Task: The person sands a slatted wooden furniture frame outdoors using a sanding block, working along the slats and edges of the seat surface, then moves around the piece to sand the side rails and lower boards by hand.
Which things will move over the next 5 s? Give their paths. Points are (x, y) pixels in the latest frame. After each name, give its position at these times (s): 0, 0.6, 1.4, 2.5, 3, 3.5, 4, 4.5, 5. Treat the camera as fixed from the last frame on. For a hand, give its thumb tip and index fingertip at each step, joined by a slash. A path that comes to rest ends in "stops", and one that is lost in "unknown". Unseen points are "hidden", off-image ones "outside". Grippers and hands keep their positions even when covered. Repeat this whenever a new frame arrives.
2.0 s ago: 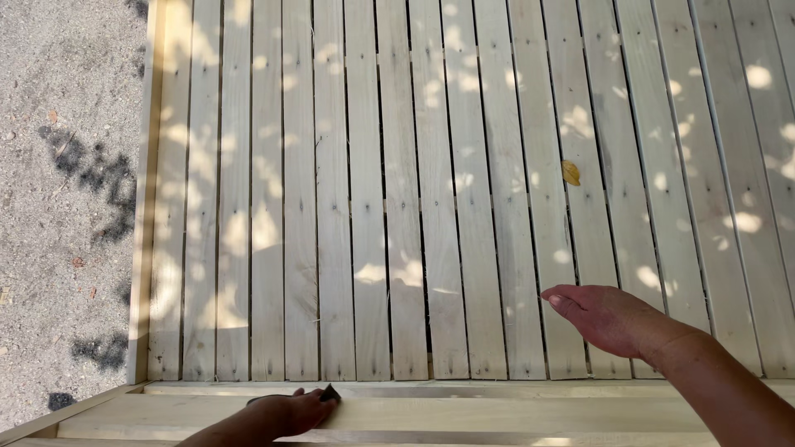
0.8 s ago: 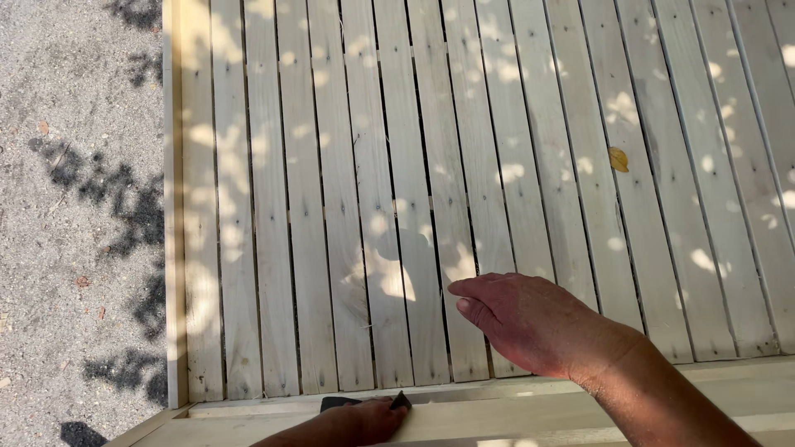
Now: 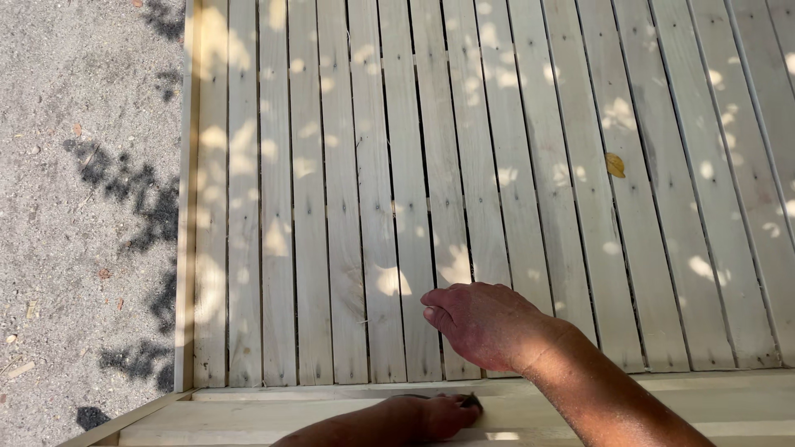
dark gray sandpaper sheet: (465, 401) (446, 401) (345, 399) (368, 401) (363, 424) (363, 421) (369, 428) (336, 422) (339, 423)
left hand: (439, 423)/(439, 416) (409, 413)/(403, 406) (336, 411)/(336, 410) (357, 416)/(360, 423) (339, 434)/(367, 426) (348, 446)/(369, 435) (344, 444)/(360, 442) (305, 438)/(324, 425) (300, 446)/(329, 426)
right hand: (429, 310)/(451, 331) (441, 313)/(453, 325) (269, 329)/(286, 322) (292, 317)/(309, 313) (288, 316)/(305, 310) (284, 323)/(302, 318) (284, 320)/(303, 314) (286, 325)/(303, 321) (289, 324)/(306, 321)

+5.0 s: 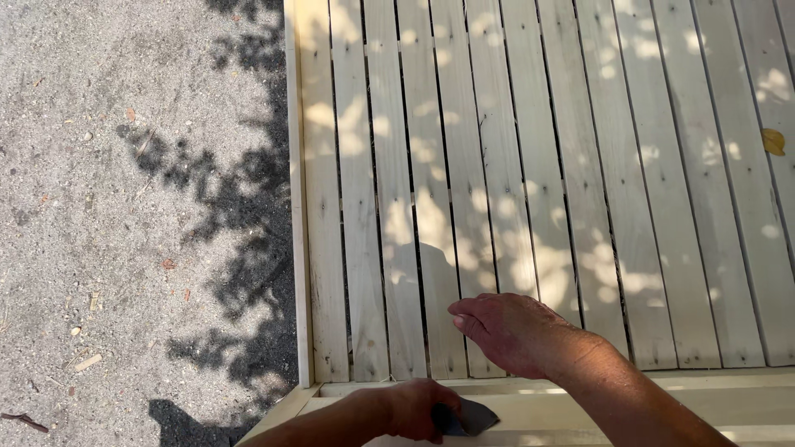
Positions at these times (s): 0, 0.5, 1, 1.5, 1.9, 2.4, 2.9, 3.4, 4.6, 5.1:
dark gray sandpaper sheet: (465, 417) (379, 395) (459, 408) (530, 409) (429, 390) (514, 382) (536, 389) (477, 388) (498, 395) (455, 374)
left hand: (430, 442)/(452, 420) (376, 444)/(386, 435) (446, 442)/(452, 432) (505, 431)/(505, 407) (433, 404)/(439, 392) (530, 405)/(531, 395) (539, 404)/(525, 396) (482, 399)/(463, 396) (479, 412)/(472, 403) (441, 393)/(438, 382)
right hand: (457, 316)/(456, 311) (452, 322)/(451, 318) (541, 298)/(533, 291) (669, 290)/(654, 282) (668, 290)/(641, 282) (664, 280)/(631, 274) (663, 280)/(638, 270) (603, 296)/(583, 276) (559, 296)/(552, 283) (551, 302)/(539, 284)

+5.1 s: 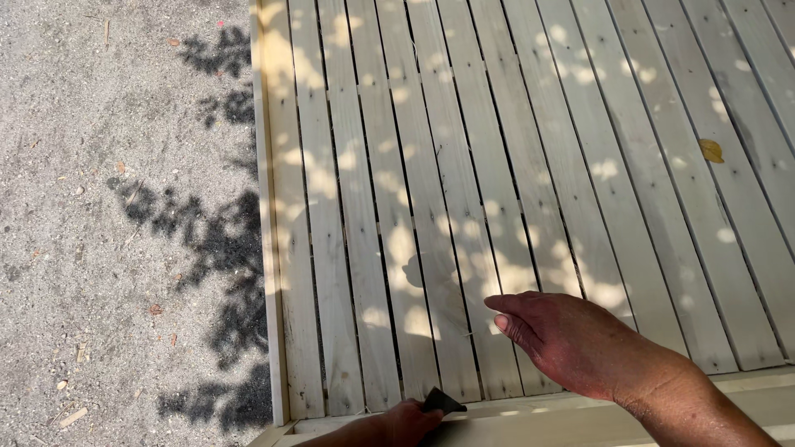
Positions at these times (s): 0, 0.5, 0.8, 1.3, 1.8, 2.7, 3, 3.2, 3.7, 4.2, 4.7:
dark gray sandpaper sheet: (440, 404) (477, 373) (435, 384) (448, 382) (421, 387) (432, 389) (374, 399) (435, 391) (432, 390) (406, 394) (412, 390)
left hand: (426, 425)/(424, 414) (513, 414)/(530, 396) (456, 422)/(466, 402) (481, 405)/(485, 402) (439, 418)/(452, 406) (452, 424)/(459, 409) (394, 429)/(399, 419) (454, 420)/(461, 414) (450, 409)/(465, 407) (421, 413)/(427, 413) (442, 418)/(443, 400)
right hand: (496, 320)/(492, 304) (488, 336)/(478, 323) (486, 339)/(475, 323) (479, 374)/(471, 354) (492, 367)/(483, 352) (490, 366)/(477, 347) (483, 379)/(468, 358) (479, 371)/(466, 351) (667, 356)/(641, 331) (665, 318)/(639, 312) (648, 341)/(661, 353)

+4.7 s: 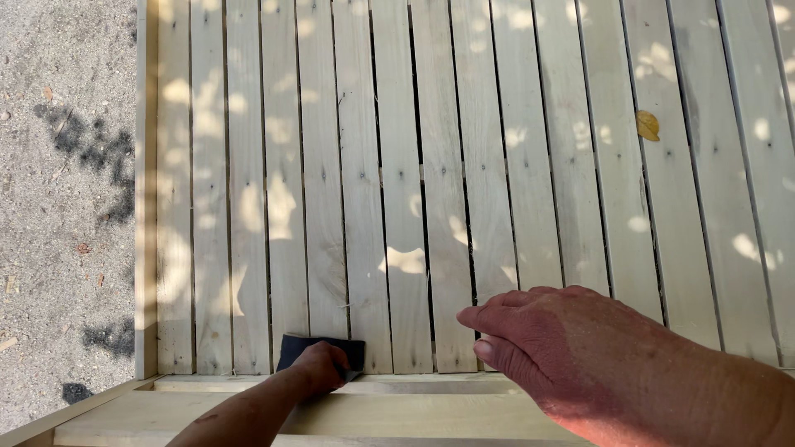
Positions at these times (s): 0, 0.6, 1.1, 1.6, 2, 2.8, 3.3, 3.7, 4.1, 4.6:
dark gray sandpaper sheet: (320, 354) (391, 357) (402, 358) (381, 358) (428, 356) (445, 353) (448, 353) (448, 354) (541, 350) (535, 355)
left hand: (346, 384)/(351, 367) (413, 384)/(423, 379) (423, 386)/(436, 382) (403, 385)/(414, 380) (455, 383)/(464, 378) (473, 383)/(485, 379) (477, 386)/(488, 376) (487, 383)/(497, 378) (577, 383)/(579, 379) (567, 384)/(575, 383)
right hand: (475, 345)/(497, 358) (483, 334)/(485, 333) (500, 338)/(492, 315) (496, 323)/(487, 307) (546, 356)/(539, 326) (737, 302)/(709, 299) (729, 289)/(687, 287) (720, 300)/(687, 296) (726, 292)/(702, 290) (732, 298)/(695, 294)

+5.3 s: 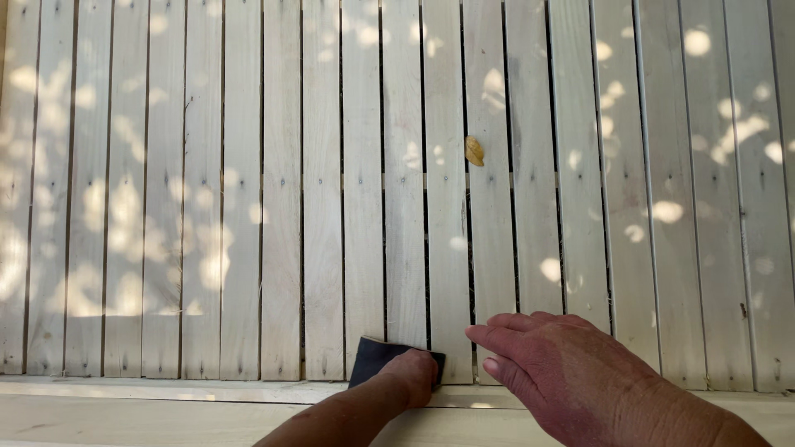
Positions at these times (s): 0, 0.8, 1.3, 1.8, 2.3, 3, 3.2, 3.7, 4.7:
dark gray sandpaper sheet: (395, 360) (382, 360) (415, 358) (456, 359) (515, 356) (552, 363) (617, 359) (559, 357) (618, 361)
left hand: (426, 391)/(434, 389) (405, 386)/(419, 381) (440, 385)/(452, 381) (483, 388)/(492, 387) (544, 391)/(553, 389) (577, 395)/(583, 390) (650, 392)/(660, 392) (589, 384)/(597, 384) (656, 390)/(663, 391)
right hand: (488, 361)/(479, 335) (655, 340)/(637, 321) (653, 310)/(630, 300) (644, 314)/(619, 304) (655, 312)/(625, 305) (748, 322)/(708, 302) outside outside/(779, 289) outside/(783, 278)

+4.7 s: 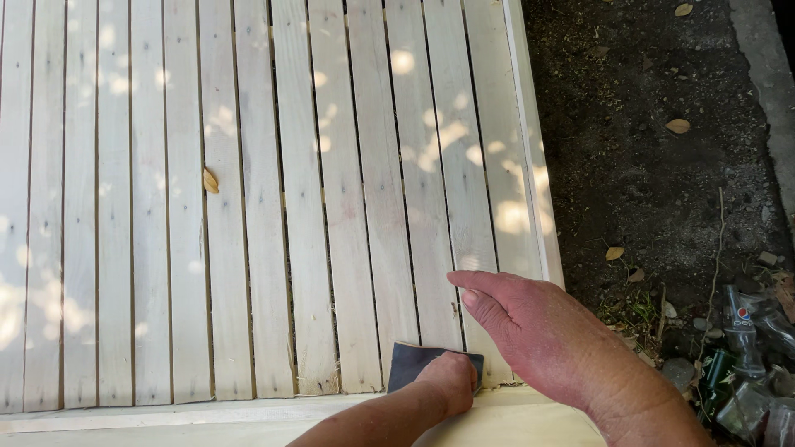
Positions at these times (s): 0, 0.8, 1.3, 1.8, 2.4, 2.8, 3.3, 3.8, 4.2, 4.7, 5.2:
dark gray sandpaper sheet: (434, 368) (471, 362) (459, 359) (318, 366) (285, 428) (415, 410) (476, 409) (522, 402) (530, 398) (483, 410) (454, 400)
left hand: (464, 394)/(474, 395) (545, 377)/(556, 370) (510, 387)/(519, 381) (335, 392)/(344, 394) (308, 427)/(312, 419) (433, 428)/(442, 411) (490, 426)/(473, 429) (537, 420)/(519, 419) (539, 418)/(516, 418) (495, 432)/(478, 419) (459, 417)/(447, 395)
right hand: (465, 292)/(455, 277) (459, 302)/(455, 288) (462, 300)/(453, 285) (467, 300)/(469, 289) (467, 289)/(467, 279) (463, 292)/(462, 280) (461, 289)/(463, 275) (458, 289)/(459, 276) (456, 290)/(456, 278) (462, 281)/(464, 272) (472, 271)/(470, 264)

